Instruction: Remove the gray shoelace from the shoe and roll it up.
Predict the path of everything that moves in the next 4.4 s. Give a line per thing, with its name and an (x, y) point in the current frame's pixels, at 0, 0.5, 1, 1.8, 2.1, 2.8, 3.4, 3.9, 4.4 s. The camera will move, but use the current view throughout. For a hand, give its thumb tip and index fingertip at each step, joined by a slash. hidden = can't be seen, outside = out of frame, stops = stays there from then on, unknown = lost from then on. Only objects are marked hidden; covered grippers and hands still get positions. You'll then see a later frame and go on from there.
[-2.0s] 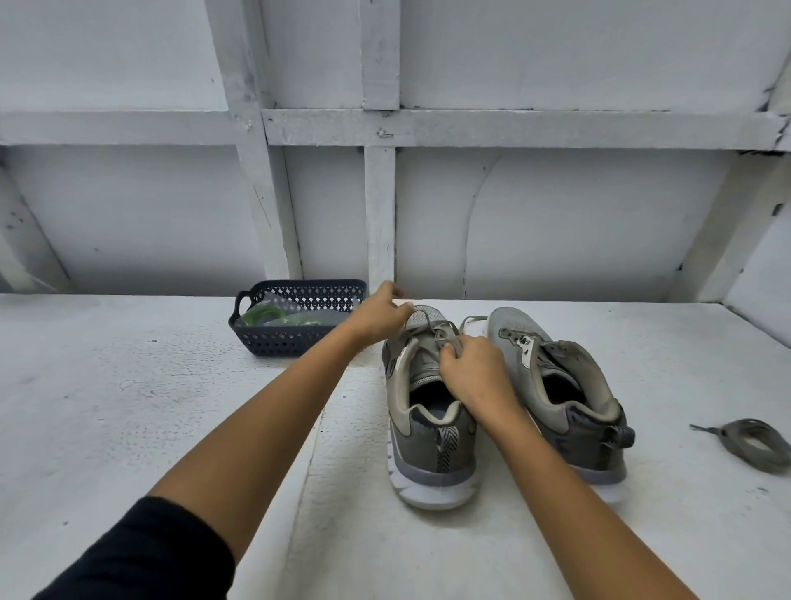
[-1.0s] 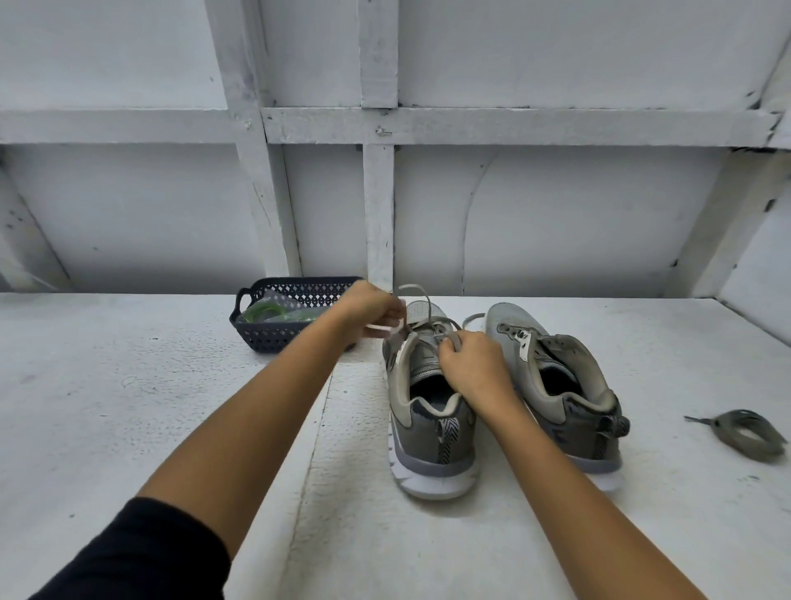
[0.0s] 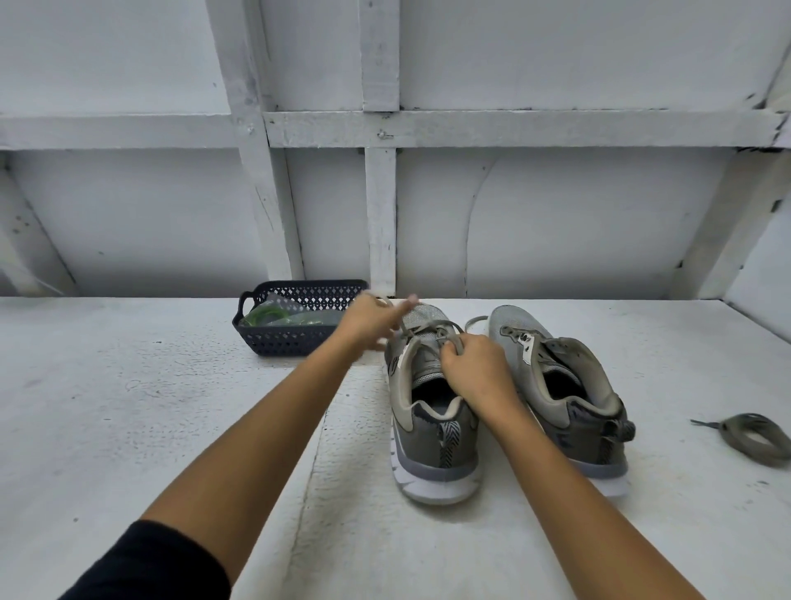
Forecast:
gray shoelace: (418, 323) (400, 316) (401, 316) (402, 307) (421, 320) (419, 320) (420, 320) (423, 317) (421, 312)
left hand: (415, 299)/(402, 327) (380, 262)/(380, 274) (375, 287)/(380, 295) (364, 263)/(367, 272) (400, 322)/(400, 347) (413, 365)/(420, 369) (413, 360)/(425, 364) (413, 360)/(420, 367) (416, 361)/(427, 363)
right hand: (452, 340)/(449, 359) (453, 338)/(451, 353) (452, 342)/(455, 365) (452, 343)/(457, 365) (452, 313)/(451, 332) (445, 320)/(448, 329) (450, 323)/(447, 323) (443, 306)/(446, 316) (437, 294)/(451, 313)

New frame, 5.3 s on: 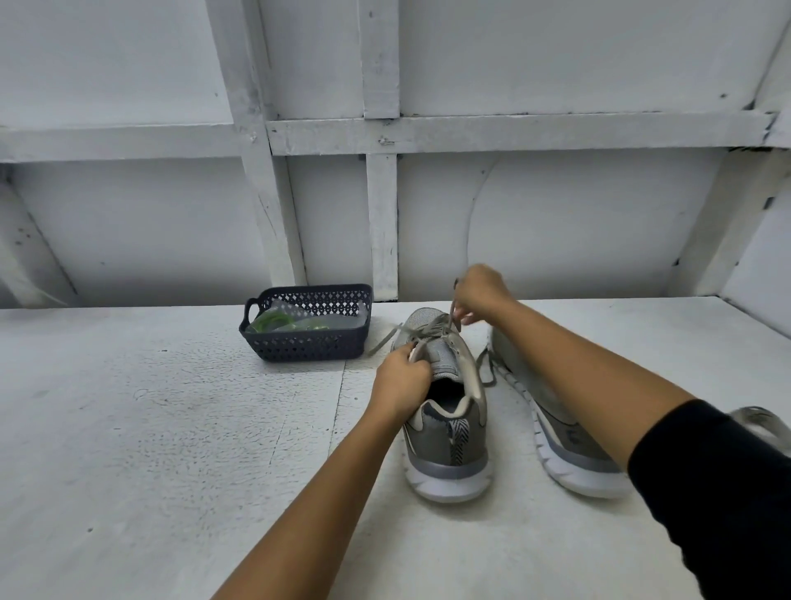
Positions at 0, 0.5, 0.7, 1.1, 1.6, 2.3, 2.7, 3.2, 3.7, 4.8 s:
gray shoelace: (442, 324) (438, 329) (455, 318) (440, 328) (462, 309) (464, 328) (433, 329) (424, 308) (430, 322) (421, 292)
left hand: (418, 365)/(433, 365) (426, 368)/(436, 367) (433, 354)/(431, 350) (436, 341)/(432, 345) (429, 344)/(428, 346) (434, 342)/(425, 347) (401, 323)/(407, 338) (407, 275)/(406, 285) (411, 323)/(405, 333) (424, 272)/(405, 293)
right hand: (461, 296)/(454, 309) (454, 328)/(452, 335) (468, 280)/(461, 285) (452, 328)/(460, 331) (493, 256)/(489, 253) (475, 292)/(472, 295) (451, 315)/(461, 350) (451, 332)/(457, 362) stops

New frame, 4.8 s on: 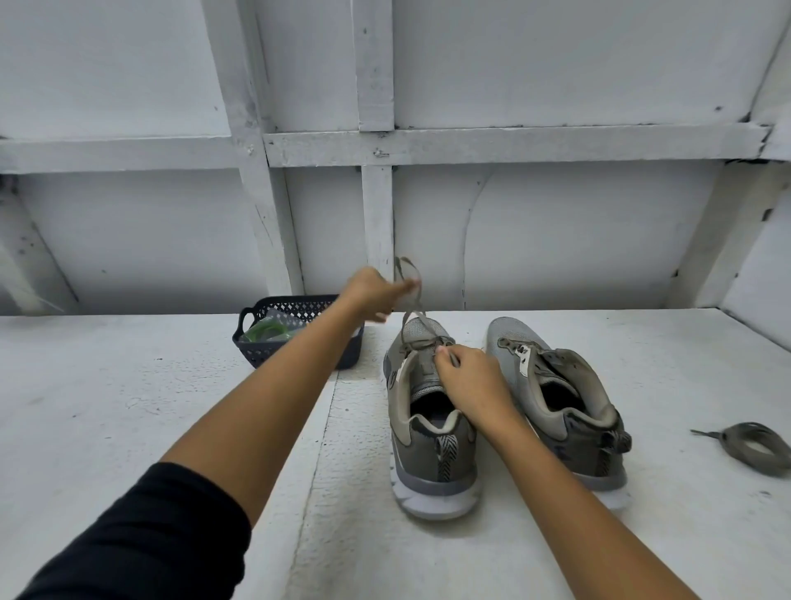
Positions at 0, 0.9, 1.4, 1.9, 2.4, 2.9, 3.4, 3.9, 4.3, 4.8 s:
gray shoelace: (414, 303) (421, 333) (404, 283) (418, 297) (420, 289) (420, 229) (399, 253) (421, 287) (399, 259) (425, 279)
left hand: (417, 282)/(397, 303) (412, 332)/(405, 342) (396, 255)/(405, 261) (421, 263)/(420, 277) (421, 241)/(449, 229) (409, 284)/(447, 266) (393, 254)/(426, 227) (424, 234)/(461, 281) (381, 200)/(431, 235) (403, 212)/(468, 268)
right hand: (440, 345)/(451, 376) (441, 346)/(452, 377) (438, 340)/(436, 358) (424, 275)/(426, 287) (415, 308)/(422, 325) (433, 174)/(427, 192) (403, 289)/(407, 308) (431, 225)/(427, 237) (418, 295)/(417, 324) (437, 247)/(431, 256)

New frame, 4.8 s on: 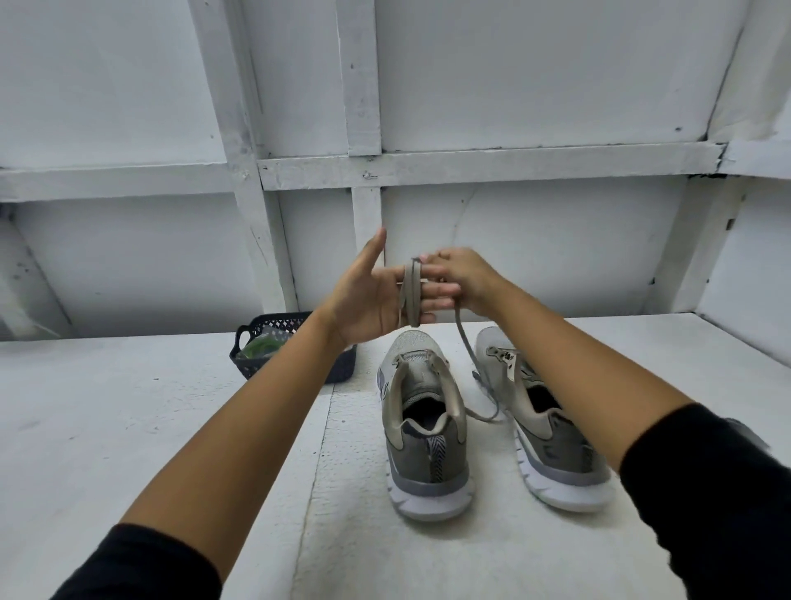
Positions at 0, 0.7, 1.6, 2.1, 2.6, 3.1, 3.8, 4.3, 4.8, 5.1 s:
gray shoelace: (413, 292) (416, 300) (416, 294) (398, 298) (409, 305) (405, 306) (400, 298) (489, 293) (680, 339) (737, 401)
left hand: (390, 231)/(452, 280) (391, 236)/(454, 291) (380, 224)/(456, 280) (373, 239)/(428, 289) (422, 278)/(437, 296) (414, 282)/(424, 296) (391, 282)/(391, 288) (475, 279)/(480, 290) (661, 324)/(666, 345) (722, 385)/(718, 406)
right hand: (424, 261)/(418, 271) (419, 232)/(422, 250) (423, 259)/(428, 269) (412, 253)/(411, 274) (413, 283)/(415, 293) (416, 286)/(407, 298) (414, 291)/(409, 294) (502, 282)/(496, 283) (694, 327)/(695, 332) (758, 391)/(739, 390)

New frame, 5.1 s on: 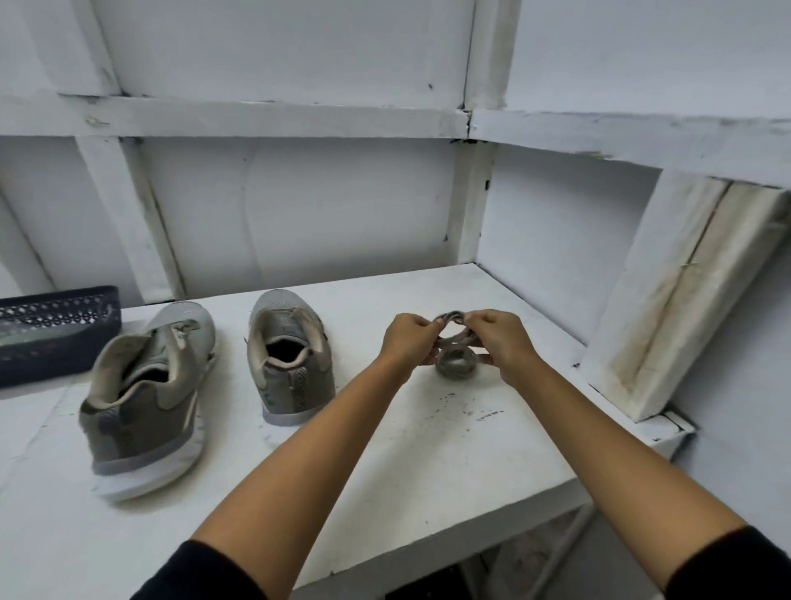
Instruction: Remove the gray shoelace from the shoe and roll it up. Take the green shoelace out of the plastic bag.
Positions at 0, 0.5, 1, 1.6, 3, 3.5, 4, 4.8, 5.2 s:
gray shoelace: (454, 329) (460, 355) (447, 356) (458, 352) (601, 588) outside outside hidden hidden
coiled gray shoelace: (456, 362) (456, 362) (449, 362) (461, 356) outside outside outside hidden hidden
left hand: (442, 318)/(441, 335) (447, 338)/(438, 357) (420, 348)/(417, 344) (431, 366)/(418, 331) outside/(516, 555) outside/(488, 589) outside/(473, 588) outside/(510, 592) outside/(559, 537)
right hand: (467, 318)/(457, 320) (472, 342)/(472, 342) (439, 364)/(440, 339) (467, 360)/(459, 339) outside/(592, 553) outside outside outside (593, 578)/(606, 533)

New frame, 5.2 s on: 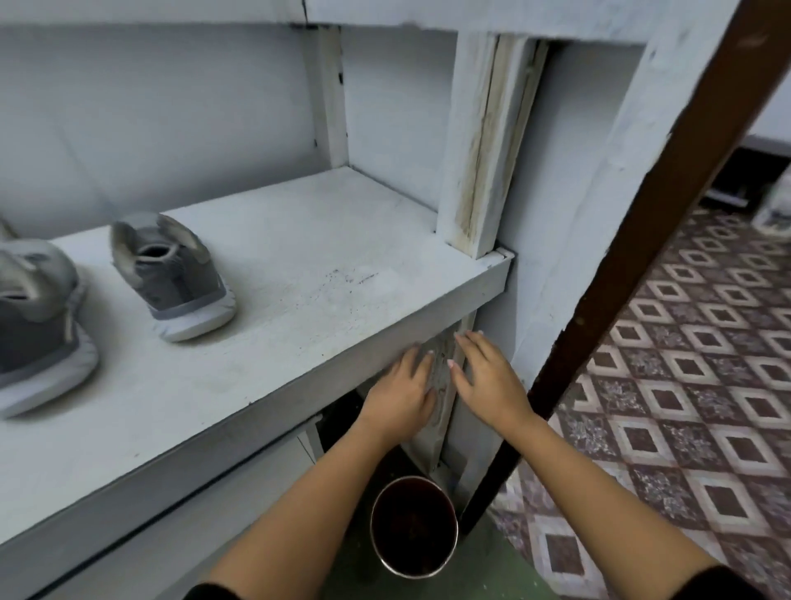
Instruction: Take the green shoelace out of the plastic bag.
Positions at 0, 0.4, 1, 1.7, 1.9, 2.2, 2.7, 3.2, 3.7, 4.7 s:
left hand: (435, 386)/(428, 346) (409, 291)/(397, 257) (198, 244)/(178, 203) outside outside outside outside outside outside outside
right hand: (450, 361)/(458, 332) (426, 256)/(433, 224) (235, 220)/(241, 186) outside outside outside outside outside outside outside

